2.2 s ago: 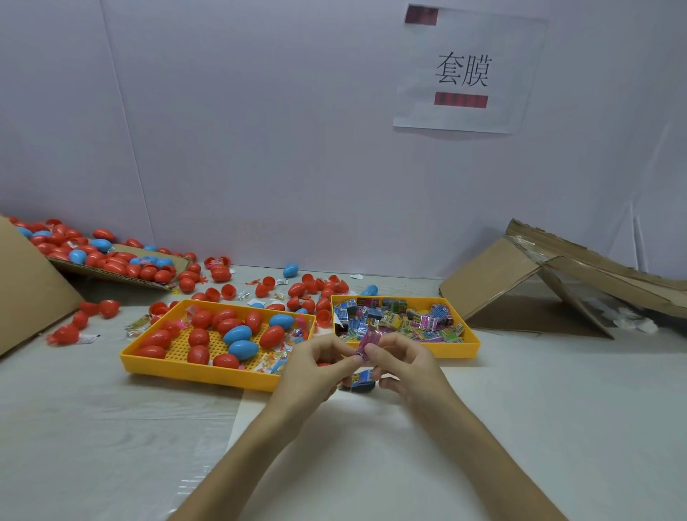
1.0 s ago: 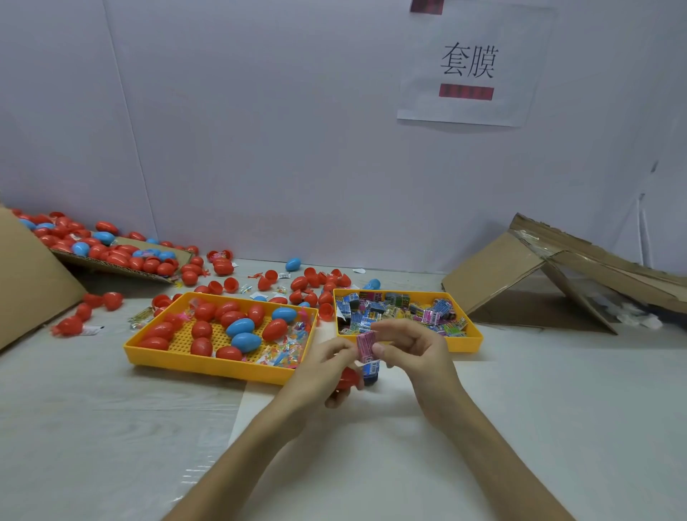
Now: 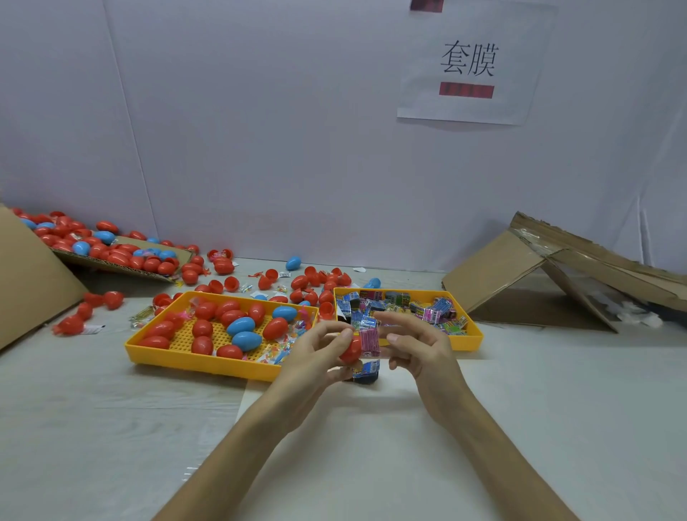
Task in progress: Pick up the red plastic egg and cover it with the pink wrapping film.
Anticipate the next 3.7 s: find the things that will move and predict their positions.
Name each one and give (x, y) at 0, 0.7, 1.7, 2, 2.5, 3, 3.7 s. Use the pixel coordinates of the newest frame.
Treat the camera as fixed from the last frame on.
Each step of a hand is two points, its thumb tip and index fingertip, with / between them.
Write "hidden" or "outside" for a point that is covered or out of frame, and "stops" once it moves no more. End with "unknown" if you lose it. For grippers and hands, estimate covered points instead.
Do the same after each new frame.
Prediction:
left hand: (354, 329)/(358, 328) (366, 340)/(364, 322) (373, 346)/(367, 325) (373, 348)/(363, 325) (372, 356)/(361, 336) (358, 338)/(362, 328) (363, 343)/(362, 333)
right hand: (388, 339)/(373, 315) (381, 338)/(378, 320) (372, 337)/(373, 337) (372, 337)/(371, 338) (370, 341)/(370, 343) (369, 343)/(368, 340) (368, 340)/(379, 341)

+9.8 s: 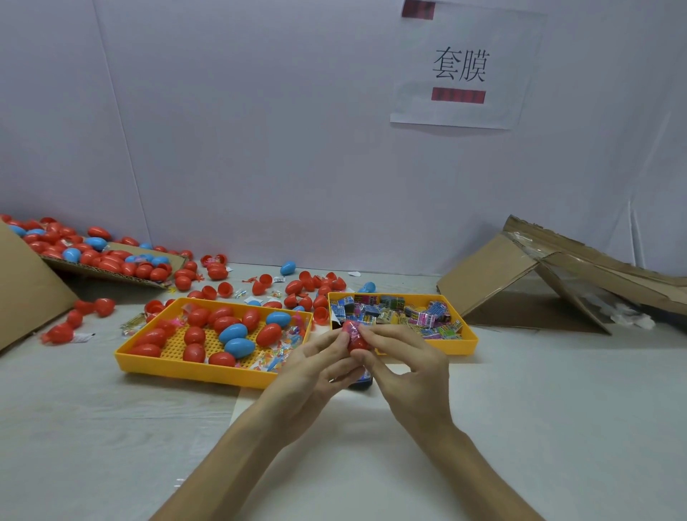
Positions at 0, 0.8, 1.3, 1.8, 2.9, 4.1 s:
red plastic egg: (356, 338) (347, 341) (360, 341) (362, 342) (349, 328) (362, 352)
pink wrapping film: (353, 333) (344, 335) (358, 336) (361, 336) (350, 322) (363, 344)
left hand: (352, 333)/(364, 326) (352, 329)/(355, 327) (369, 352)/(360, 328) (368, 352)/(361, 332) (353, 337)/(355, 312) (360, 348)/(361, 318)
right hand: (359, 350)/(364, 324) (362, 348)/(362, 337) (374, 343)/(376, 346) (375, 345)/(377, 350) (384, 322)/(379, 312) (376, 333)/(363, 323)

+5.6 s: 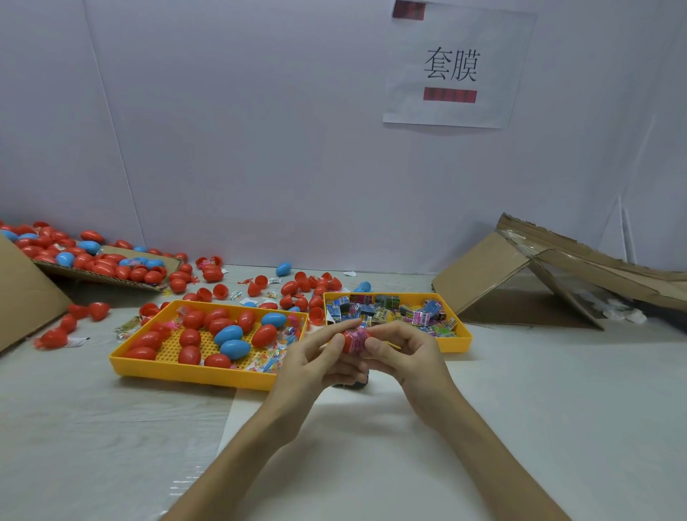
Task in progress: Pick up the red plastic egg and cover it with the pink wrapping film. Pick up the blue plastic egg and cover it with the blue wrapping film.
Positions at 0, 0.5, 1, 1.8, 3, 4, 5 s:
red plastic egg: (352, 342) (365, 331) (575, 252) hidden hidden hidden hidden
pink wrapping film: (357, 339) (372, 331) hidden hidden hidden hidden hidden
blue plastic egg: (234, 349) (234, 349) (248, 349) (330, 357) (332, 364) (336, 370) (331, 369)
blue wrapping film: (352, 375) (352, 375) (352, 375) (350, 376) (371, 349) stops
left hand: (345, 334)/(364, 319) (326, 325)/(343, 312) (252, 349)/(258, 330) (343, 391)/(349, 375) (370, 356)/(364, 365) (352, 327)/(362, 364) (363, 359)/(364, 368)
right hand: (367, 339)/(363, 330) (379, 327)/(374, 323) (490, 258)/(476, 253) (367, 379)/(348, 367) (379, 348)/(377, 336) (373, 363)/(380, 358) (368, 349)/(368, 347)

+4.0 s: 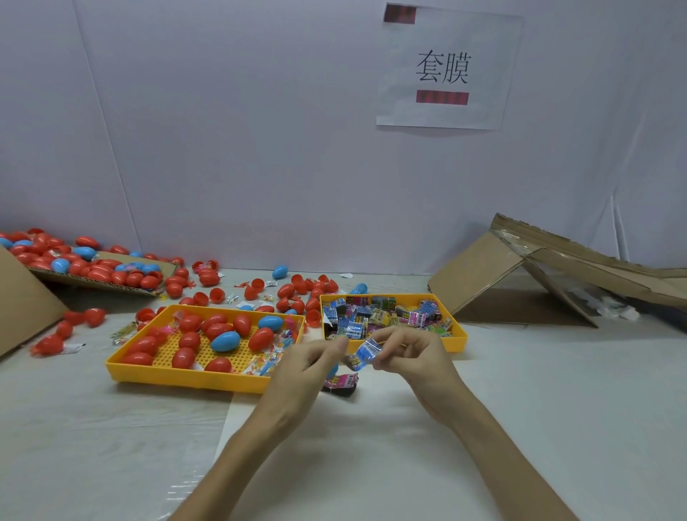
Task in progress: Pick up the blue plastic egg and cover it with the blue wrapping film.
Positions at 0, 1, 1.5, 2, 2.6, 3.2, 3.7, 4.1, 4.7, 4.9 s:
blue plastic egg: (332, 372) (327, 371) (325, 369) (329, 375) (327, 372) (332, 349) (344, 354) (344, 356) (343, 359) (340, 353)
left hand: (347, 329)/(358, 366) (358, 361)/(360, 369) (354, 360)/(357, 367) (359, 364)/(359, 376) (358, 363)/(356, 370) (339, 340)/(355, 328) (353, 361)/(342, 318) (357, 363)/(342, 323) (353, 360)/(353, 343) (349, 362)/(350, 339)
right hand: (369, 364)/(375, 359) (363, 351)/(364, 349) (363, 360)/(358, 340) (367, 356)/(363, 336) (370, 364)/(356, 334) (379, 354)/(364, 327) (379, 355)/(367, 325) (367, 354)/(364, 332) (363, 371)/(359, 345) (368, 372)/(360, 346)

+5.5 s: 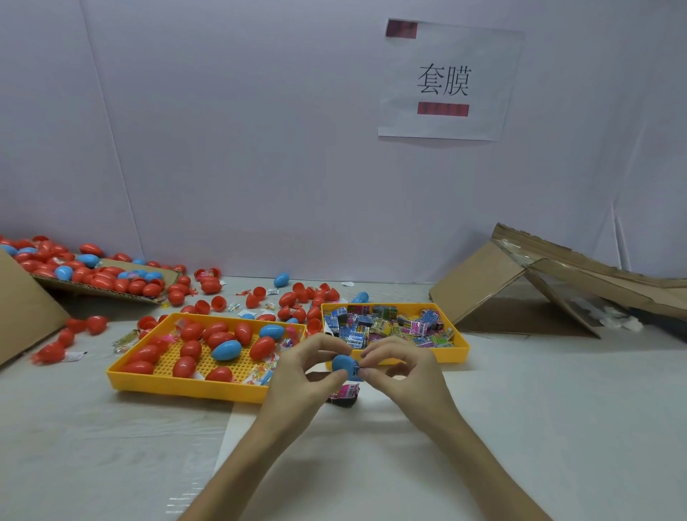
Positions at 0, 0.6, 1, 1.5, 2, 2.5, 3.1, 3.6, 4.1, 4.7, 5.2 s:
blue wrapping film: (355, 370) (355, 369) (354, 369) (354, 361) (354, 361) (352, 360) (348, 351) (345, 351) (340, 350) (348, 345) (351, 346)
left hand: (349, 368)/(351, 352) (347, 372)/(351, 352) (350, 373)/(357, 354) (353, 373)/(354, 353) (351, 375)/(352, 354) (354, 371)/(351, 353) (352, 364)/(341, 343) (351, 363)/(338, 347) (354, 364)/(337, 357) (349, 353)/(343, 341) (349, 356)/(347, 342)
right hand: (358, 370)/(357, 365) (358, 365)/(362, 362) (358, 369)/(359, 363) (353, 366)/(360, 366) (355, 367)/(352, 362) (355, 366)/(354, 366) (345, 376)/(348, 348) (344, 375)/(345, 355) (342, 375)/(346, 345) (347, 367)/(352, 341) (349, 368)/(356, 350)

